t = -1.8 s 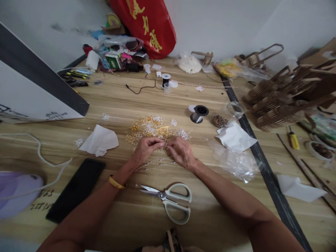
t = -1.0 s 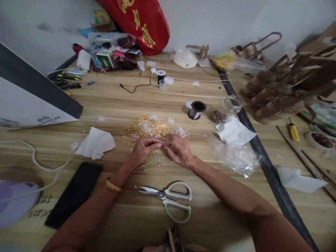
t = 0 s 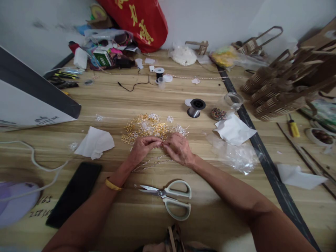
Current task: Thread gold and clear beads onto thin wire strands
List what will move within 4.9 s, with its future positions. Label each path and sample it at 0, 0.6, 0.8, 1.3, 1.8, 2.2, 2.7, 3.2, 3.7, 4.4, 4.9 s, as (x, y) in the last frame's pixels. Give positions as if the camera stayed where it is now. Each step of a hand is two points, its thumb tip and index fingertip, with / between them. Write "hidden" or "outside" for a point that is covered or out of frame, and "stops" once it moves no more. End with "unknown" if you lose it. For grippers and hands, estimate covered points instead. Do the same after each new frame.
thin beaded wire strand: (162, 144) (162, 145) (163, 144) (162, 145) (163, 145) (168, 140) (175, 133) (180, 146) (186, 140) stops
left hand: (161, 144)/(163, 143) (161, 143)/(163, 144) (161, 143)/(163, 144) (161, 143)/(163, 143) (161, 144)/(163, 143) (161, 143)/(163, 143) (162, 141)/(164, 142) (174, 139)/(176, 141) (184, 132)/(185, 134) (187, 134)/(185, 136) (185, 130)/(185, 132)
right hand: (165, 147)/(164, 147) (165, 146)/(164, 146) (165, 146)/(163, 146) (165, 146)/(164, 146) (165, 146)/(164, 146) (169, 137)/(168, 138) (175, 127)/(176, 126) (182, 149)/(180, 150) (176, 160)/(172, 157) (176, 160)/(172, 158) (181, 155)/(180, 156)

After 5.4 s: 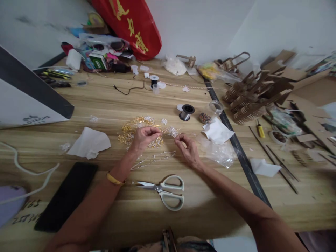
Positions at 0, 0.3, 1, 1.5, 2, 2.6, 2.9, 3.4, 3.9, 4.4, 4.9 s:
thin beaded wire strand: (174, 140) (162, 137) (160, 140) stops
right hand: (176, 140)/(176, 142) (164, 135)/(164, 137) (163, 140)/(161, 139) stops

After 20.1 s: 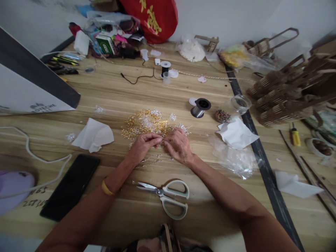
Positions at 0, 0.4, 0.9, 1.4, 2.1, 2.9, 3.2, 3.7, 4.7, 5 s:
thin beaded wire strand: (163, 141) (162, 141) (162, 142) (161, 143) (161, 143) (174, 135) (175, 136) (161, 145) (164, 143) (165, 142)
left hand: (162, 140)/(162, 140) (162, 140)/(163, 140) (162, 141)/(162, 141) (162, 142)/(162, 143) (161, 142)/(161, 144) (160, 141)/(159, 142) (161, 142)/(159, 145) (161, 143)/(160, 145) (159, 141)/(158, 143) (153, 143)/(154, 145)
right hand: (165, 143)/(164, 142) (165, 143)/(164, 142) (165, 143)/(163, 142) (163, 145)/(164, 145) (163, 145)/(162, 143) (180, 131)/(178, 131) (177, 132)/(176, 131) (163, 147)/(162, 146) (167, 144)/(164, 144) (168, 142)/(166, 141)

